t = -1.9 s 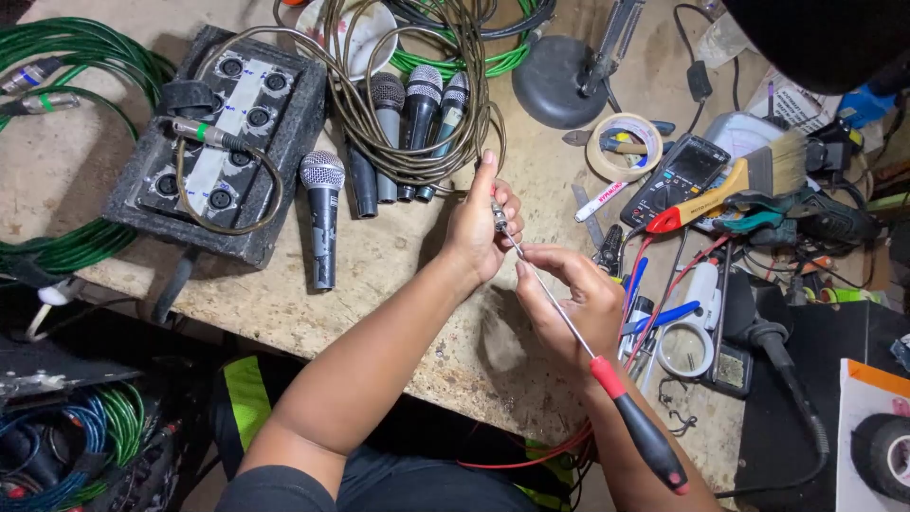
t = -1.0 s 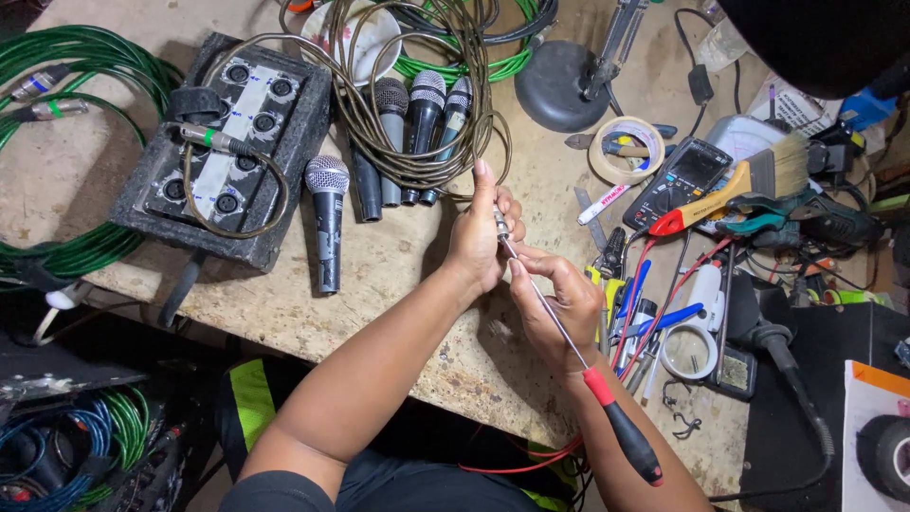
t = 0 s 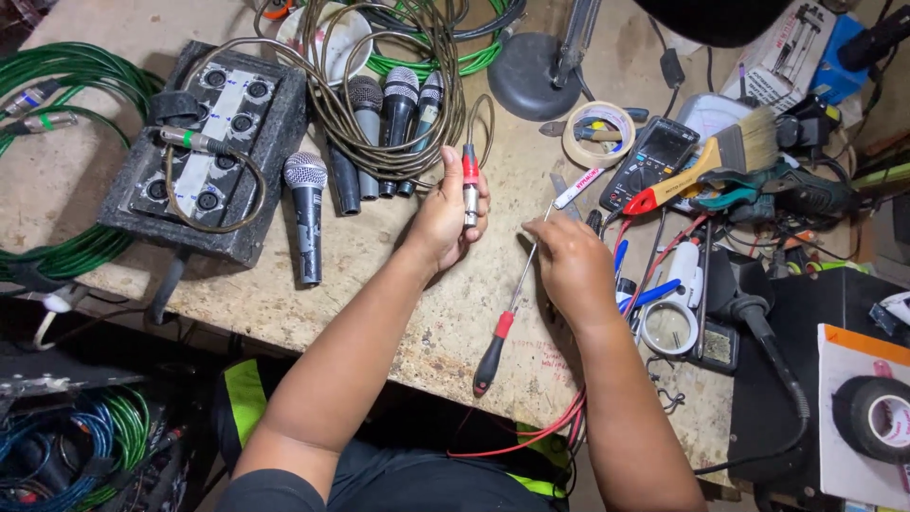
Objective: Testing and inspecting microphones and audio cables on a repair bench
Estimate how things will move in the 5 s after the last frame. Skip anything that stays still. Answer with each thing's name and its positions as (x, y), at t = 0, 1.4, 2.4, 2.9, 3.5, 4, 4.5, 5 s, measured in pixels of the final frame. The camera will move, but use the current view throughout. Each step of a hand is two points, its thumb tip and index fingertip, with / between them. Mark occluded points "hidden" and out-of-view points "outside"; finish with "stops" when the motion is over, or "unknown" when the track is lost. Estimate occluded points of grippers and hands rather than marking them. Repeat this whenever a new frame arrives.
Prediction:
red and black screwdriver: (505, 321) (488, 364) stops
brown cable with red XLR connector: (471, 185) (446, 274) (440, 276) (447, 275) stops
left hand: (444, 148)/(485, 189) (433, 278)/(444, 260) (439, 276)/(439, 263) (449, 282)/(445, 263) (451, 283)/(451, 265) (448, 281)/(450, 265) (448, 285)/(447, 269) (437, 282)/(444, 271)
right hand: (541, 238)/(528, 230) (470, 280)/(467, 264) (459, 292)/(447, 272) (462, 275)/(451, 262) (467, 271)/(455, 260) (465, 274)/(454, 260) (461, 290)/(454, 269) (457, 286)/(459, 277)

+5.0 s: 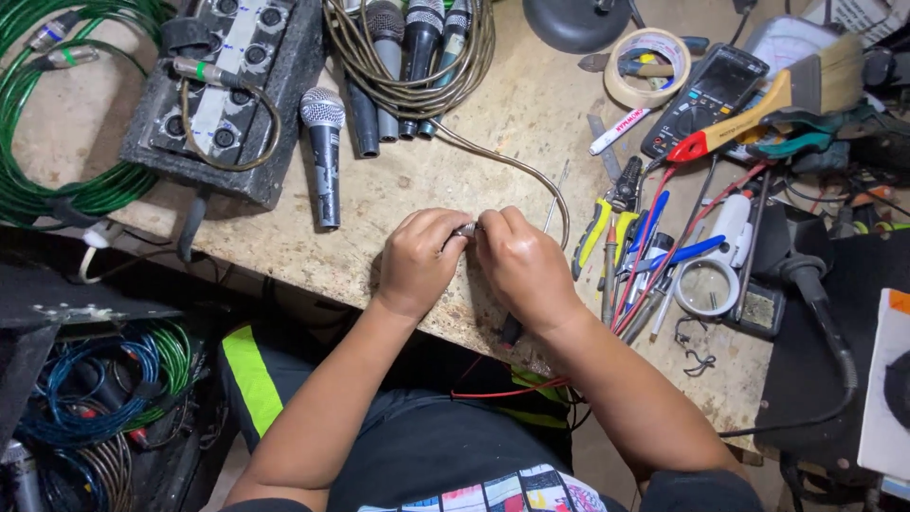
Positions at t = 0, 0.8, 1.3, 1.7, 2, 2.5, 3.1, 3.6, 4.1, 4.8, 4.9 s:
brown cable with red XLR connector: (472, 229) (482, 236) (491, 236) (489, 241) (492, 247) (475, 222) (462, 222) (455, 216) (461, 207) (456, 231) (459, 236)
left hand: (462, 232)/(469, 221) (471, 244)/(475, 230) (488, 249)/(483, 224) (488, 252)/(484, 235) (488, 255)/(485, 242) (441, 206)/(443, 194) (429, 200)/(438, 189) (420, 195)/(433, 186) (416, 195)/(416, 188) (439, 254)/(440, 238) (442, 258)/(448, 241)
right hand: (482, 237)/(484, 228) (489, 247)/(497, 249) (505, 242)/(496, 232) (497, 237)/(482, 227) (490, 241)/(481, 238) (470, 245)/(473, 217) (468, 242)/(466, 222) (463, 245)/(457, 218) (563, 193)/(568, 192) (553, 218)/(555, 169) (552, 217)/(556, 167)

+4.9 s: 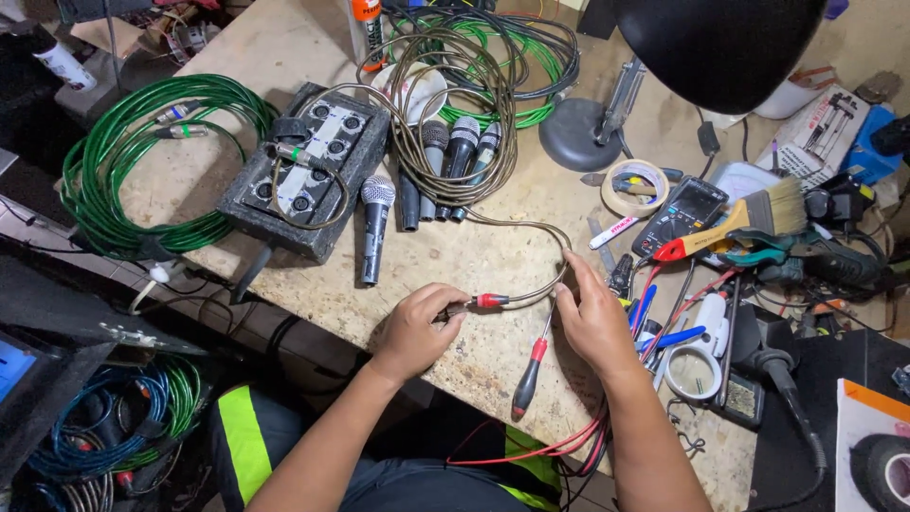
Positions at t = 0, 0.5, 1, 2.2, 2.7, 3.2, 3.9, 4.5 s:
bright green cable with jack plug: (500, 74) (500, 74) (500, 65) (540, 36) (542, 20) outside (484, 21) (460, 150)
left hand: (462, 315)/(469, 300) (475, 318)/(480, 299) (487, 203)/(470, 173) (463, 161)/(465, 138) outside unknown
right hand: (559, 288)/(563, 249) (567, 256)/(563, 222) (508, 79)/(514, 102) (488, 97)/(503, 96) (503, 112)/(541, 61) (546, 93)/(577, 108) outside (509, 105)/(515, 54)

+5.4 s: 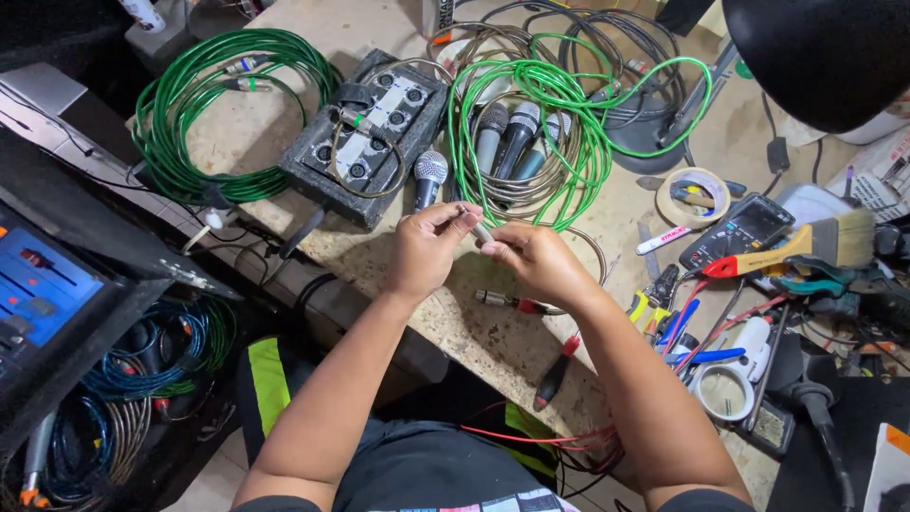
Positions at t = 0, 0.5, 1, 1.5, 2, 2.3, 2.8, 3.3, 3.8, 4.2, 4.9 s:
bright green cable with jack plug: (537, 142) (535, 143) (539, 145) (549, 141) (535, 140) (528, 141) (501, 146) (506, 158) (502, 152) (514, 148) (537, 145)
left hand: (484, 217)/(486, 211) (468, 216)/(468, 193) (476, 224)/(482, 210) (486, 227)/(490, 219) (480, 219)/(478, 206) (485, 220)/(482, 213) (501, 238)/(497, 221) (512, 246)/(507, 225) (496, 237)/(490, 226) (495, 232)/(490, 223) (460, 216)/(465, 207)
right hand: (483, 246)/(479, 242) (486, 242)/(491, 233) (476, 252)/(475, 244) (481, 250)/(481, 241) (481, 246)/(492, 233) (485, 250)/(488, 239) (506, 249)/(521, 237) (513, 255)/(521, 237) (498, 258)/(514, 243) (488, 268)/(503, 242) (494, 258)/(501, 242)

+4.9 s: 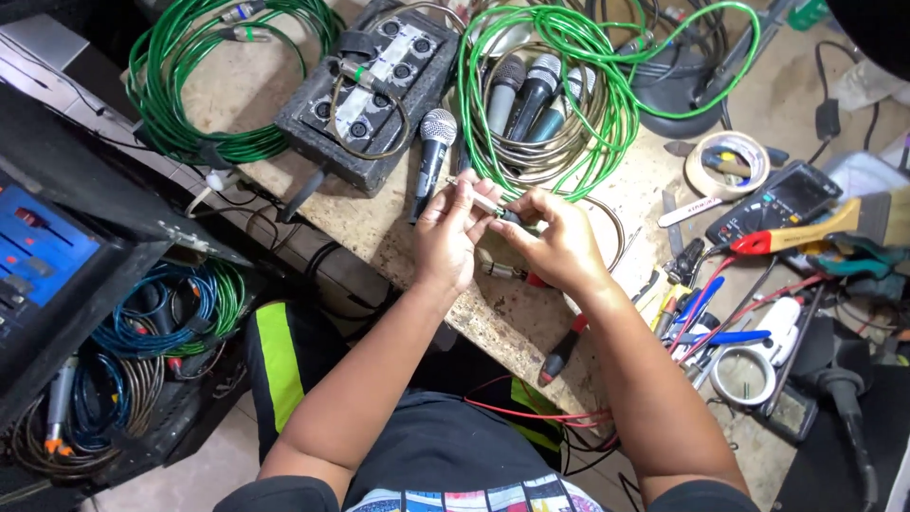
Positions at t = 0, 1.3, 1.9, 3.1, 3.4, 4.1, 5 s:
left hand: (463, 181)/(471, 172) (469, 191)/(478, 184) (474, 193)/(482, 191) (491, 196)/(479, 219) (494, 199)/(483, 221) (477, 200)/(481, 206) (503, 211)/(488, 202)
right hand: (500, 228)/(508, 211) (499, 217)/(503, 200) (505, 216)/(511, 204) (507, 231)/(500, 215) (506, 233)/(496, 218) (506, 233)/(501, 220) (514, 211)/(509, 211)

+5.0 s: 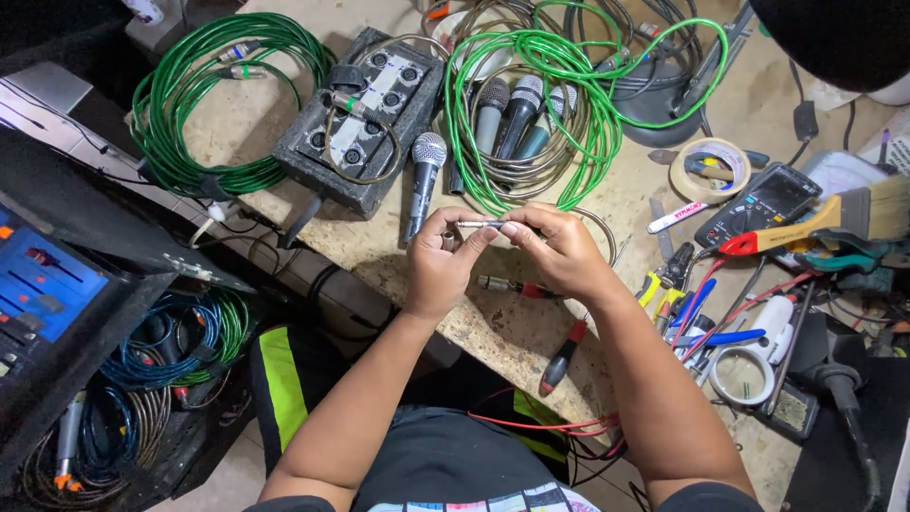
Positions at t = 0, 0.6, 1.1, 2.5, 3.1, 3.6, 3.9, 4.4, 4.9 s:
left hand: (494, 226)/(479, 219) (488, 221)/(476, 217) (498, 224)/(484, 215) (461, 206)/(456, 203) (484, 217)/(471, 206) (453, 204)/(459, 200) (437, 205)/(443, 203) (437, 209)/(442, 210) (448, 213)/(454, 214)
right hand: (505, 226)/(500, 227) (498, 229)/(499, 215) (500, 225)/(499, 214) (499, 227)/(497, 214) (495, 235)/(500, 201) (492, 237)/(491, 211) (497, 229)/(500, 217) (494, 228)/(497, 219) (491, 237)/(498, 224)

